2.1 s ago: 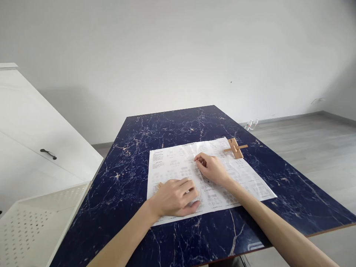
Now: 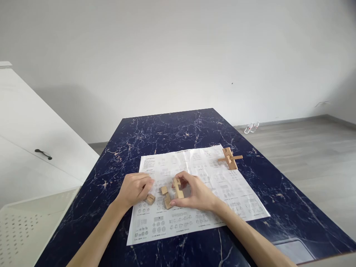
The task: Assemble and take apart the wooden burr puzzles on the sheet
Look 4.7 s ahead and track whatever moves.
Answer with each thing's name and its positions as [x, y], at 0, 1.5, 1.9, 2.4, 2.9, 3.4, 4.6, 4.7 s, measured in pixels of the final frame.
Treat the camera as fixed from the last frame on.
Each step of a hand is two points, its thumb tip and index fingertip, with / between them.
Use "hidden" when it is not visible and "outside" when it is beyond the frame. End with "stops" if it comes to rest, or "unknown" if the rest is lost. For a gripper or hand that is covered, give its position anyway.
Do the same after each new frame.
notched light wooden bar marked 1: [150, 199] [153, 183] [160, 184] [158, 180] [154, 175] [163, 179] [172, 192] [172, 192]
notched light wooden bar marked 2: [178, 188] [190, 182] [186, 192] [193, 177] [188, 166] [179, 171] [170, 189] [170, 189]
notched light wooden key bar: [166, 197] [166, 197] [165, 203] [155, 227] stops
left hand: [155, 180]/[144, 191] [152, 165]/[154, 178] [168, 178]/[163, 177] [163, 172]/[165, 170] [165, 176]/[160, 166] [171, 186]/[166, 164] [180, 204]/[179, 177] [180, 204]/[179, 177]
right hand: [169, 208]/[175, 184] [174, 182]/[181, 196] [174, 186]/[166, 204] [180, 176]/[188, 187] [189, 161]/[182, 164] [184, 173]/[180, 179] [176, 190]/[178, 185] [175, 190]/[178, 184]

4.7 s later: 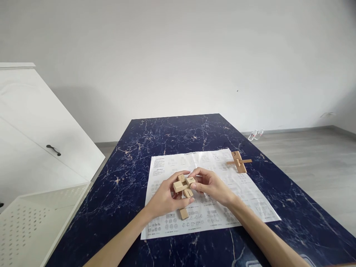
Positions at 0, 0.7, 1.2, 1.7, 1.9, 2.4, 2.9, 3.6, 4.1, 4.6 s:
notched light wooden bar marked 1: [186, 188] [187, 191] [188, 191] [187, 191] [188, 193] [189, 196] [190, 190] [191, 192] [193, 192] [189, 187]
left hand: [194, 199]/[192, 175] [195, 204]/[194, 176] [197, 206]/[192, 174] [183, 182]/[192, 178] [183, 182]/[193, 179] [183, 182]/[193, 182] [182, 176]/[193, 182] [187, 179]/[196, 180] [186, 180]/[194, 182] [189, 183]/[189, 173]
right hand: [190, 186]/[190, 182] [190, 185]/[191, 182] [190, 184]/[191, 182] [191, 184]/[193, 188] [191, 184]/[194, 191] [191, 183]/[192, 195] [190, 177]/[195, 197] [190, 177]/[185, 192] [191, 176]/[189, 193] [191, 175]/[189, 189]

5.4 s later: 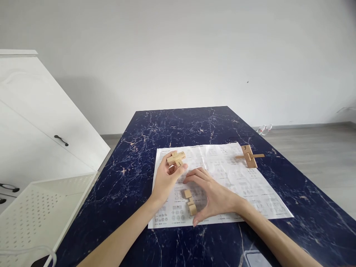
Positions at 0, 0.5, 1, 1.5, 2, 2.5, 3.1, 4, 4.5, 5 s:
notched light wooden bar marked 1: [177, 159] [181, 162] [194, 175] [195, 177] [196, 180] [196, 180] [192, 175] [191, 172] stops
notched light wooden bar marked 2: [176, 158] [179, 158] [192, 168] [192, 170] [194, 173] [193, 173] [189, 170] [188, 174] stops
notched light wooden key bar: [190, 202] [200, 174] [200, 174] [201, 175] [199, 177] [198, 177] [196, 175] [197, 172] stops
left hand: [187, 164]/[179, 154] [193, 172]/[181, 151] [204, 187]/[194, 160] [204, 187]/[196, 162] [204, 190]/[197, 165] [202, 189]/[197, 166] [197, 182]/[190, 163] [193, 181]/[191, 164] stops
right hand: [192, 226]/[184, 187] [199, 186]/[192, 168] unknown

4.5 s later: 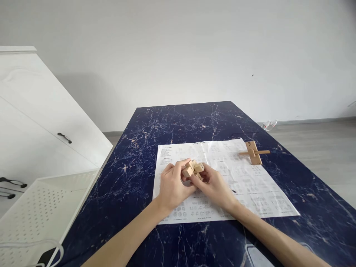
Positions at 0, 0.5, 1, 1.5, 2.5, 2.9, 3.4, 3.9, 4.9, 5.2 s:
notched light wooden bar marked 2: [189, 170] [189, 170] [193, 174] [195, 174] [196, 168] [193, 167] [193, 171] [193, 167] stops
notched light wooden key bar: [198, 168] [199, 168] [190, 176] [191, 176] [195, 170] [198, 165] [201, 170] [200, 166] [195, 168] [193, 168]
left hand: [194, 179]/[190, 161] [195, 179]/[192, 162] [205, 186]/[196, 159] [207, 184]/[197, 162] [205, 184]/[197, 159] [200, 172]/[197, 170] [203, 176]/[197, 178] [202, 177]/[197, 170] [204, 185]/[200, 159] [203, 186]/[201, 163]
right hand: [190, 175]/[193, 177] [191, 174]/[196, 179] [198, 166]/[187, 180] [200, 164]/[193, 180] [203, 163]/[203, 177] [203, 165]/[206, 179] [203, 168]/[208, 182] [203, 165]/[207, 179] [203, 165]/[201, 172] [202, 167]/[207, 181]

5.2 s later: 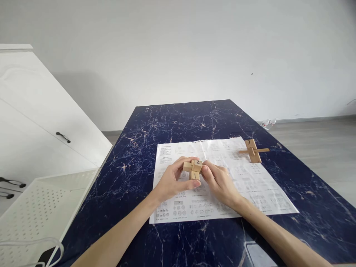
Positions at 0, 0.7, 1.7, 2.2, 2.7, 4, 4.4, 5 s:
notched light wooden bar marked 1: [195, 173] [196, 172] [195, 175] [213, 168] [262, 172] [267, 171] stops
notched light wooden bar marked 2: [195, 166] [195, 168] [194, 176] [211, 168] [262, 170] [266, 170] stops
notched light wooden key bar: [192, 167] [199, 169] [192, 174] [211, 167] [260, 170] [270, 171] stops
left hand: [202, 184]/[200, 161] [204, 186]/[202, 156] [199, 184]/[196, 164] [198, 182]/[195, 159] [194, 180]/[198, 169] [189, 175]/[192, 176] [190, 177]/[192, 179] [191, 177]/[192, 180]
right hand: [201, 166]/[206, 179] [204, 162]/[211, 180] [199, 164]/[207, 181] [220, 161]/[229, 181] [269, 168]/[272, 184] [192, 162]/[202, 171] stops

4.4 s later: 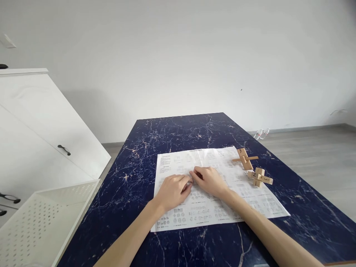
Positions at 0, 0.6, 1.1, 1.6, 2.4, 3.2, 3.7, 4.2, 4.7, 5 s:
right hand: [192, 172]/[200, 180] [192, 172]/[200, 181] [192, 172]/[200, 181] [192, 172]/[200, 180] [193, 172]/[200, 181] [195, 166]/[198, 171] [206, 156]/[214, 153] [229, 149]/[235, 149] [237, 151]/[242, 153] [236, 152]/[240, 153]

